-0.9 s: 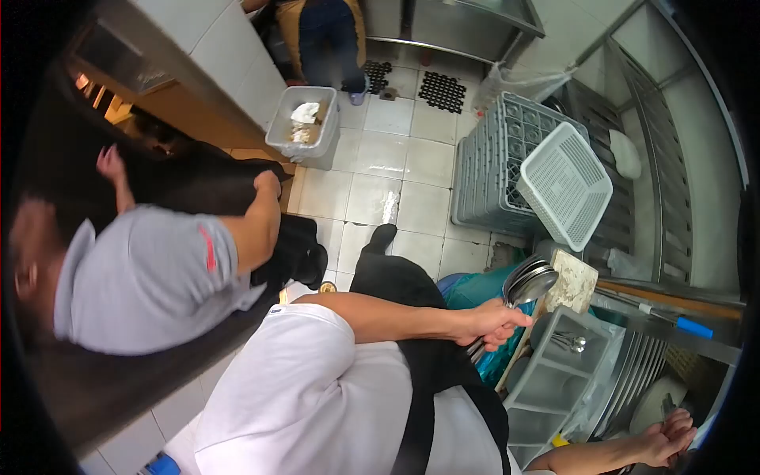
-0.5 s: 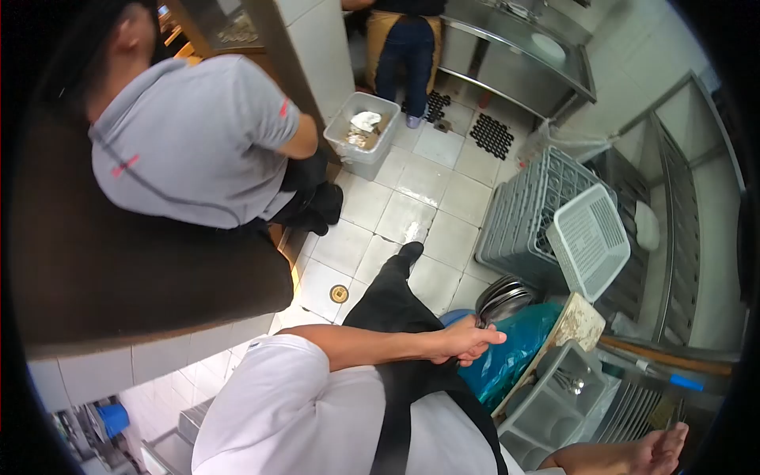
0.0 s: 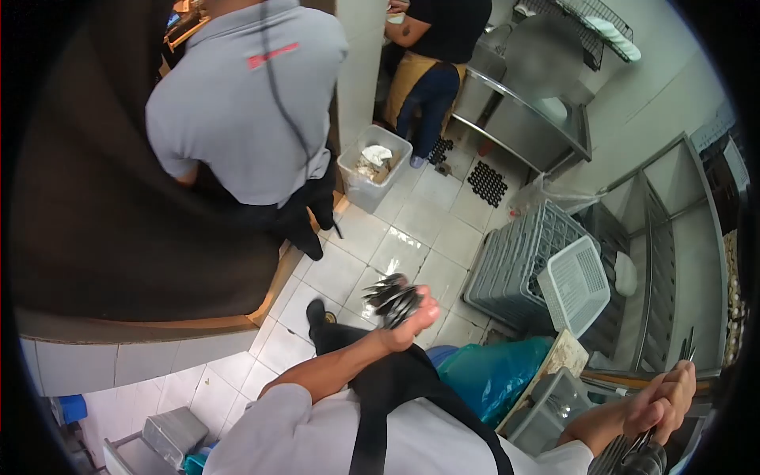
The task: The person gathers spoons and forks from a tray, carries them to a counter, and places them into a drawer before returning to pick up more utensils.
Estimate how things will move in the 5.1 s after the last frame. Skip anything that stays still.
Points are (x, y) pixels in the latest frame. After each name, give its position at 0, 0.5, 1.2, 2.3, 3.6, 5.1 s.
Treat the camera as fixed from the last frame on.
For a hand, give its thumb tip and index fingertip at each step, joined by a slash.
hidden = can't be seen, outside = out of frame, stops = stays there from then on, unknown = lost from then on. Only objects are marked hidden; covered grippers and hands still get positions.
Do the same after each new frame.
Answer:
bunch of large steel spoons: (394, 303) (115, 334) (78, 347) outside (102, 301) (119, 210)
bunch of round steel soup spoons: (655, 437) (131, 432) (117, 330) (418, 440) (136, 228) hidden
dark brown curtain: (113, 208) (113, 208) (113, 208) (113, 208) (125, 159) (212, 96)
left hand: (433, 310)/(417, 316) (126, 299)/(112, 277) (77, 317)/(58, 313) outside/(306, 471) (107, 275)/(92, 281) (126, 201)/(126, 209)
right hand: (661, 404)/(654, 407) (116, 371)/(221, 338) (101, 347)/(121, 333) (348, 473)/(362, 457) (134, 277)/(136, 266) (134, 6)/(138, 2)

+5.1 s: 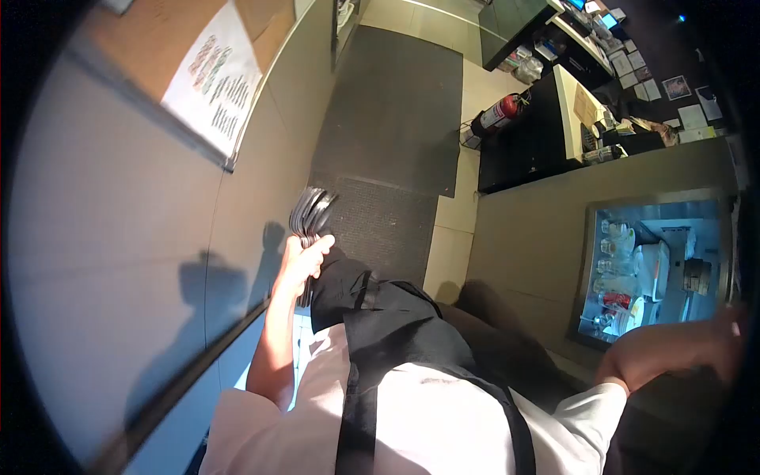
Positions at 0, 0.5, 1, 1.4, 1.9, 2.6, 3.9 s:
bunch of large steel spoons: (310, 228) (367, 50) outside outside outside (412, 10) (388, 4)
bunch of round steel soup spoons: hidden (475, 133) (459, 39) (449, 1) outside hidden hidden
left hand: (334, 237)/(321, 251) (379, 58)/(369, 62) outside/(398, 3) outside outside (407, 7)/(414, 7) outside

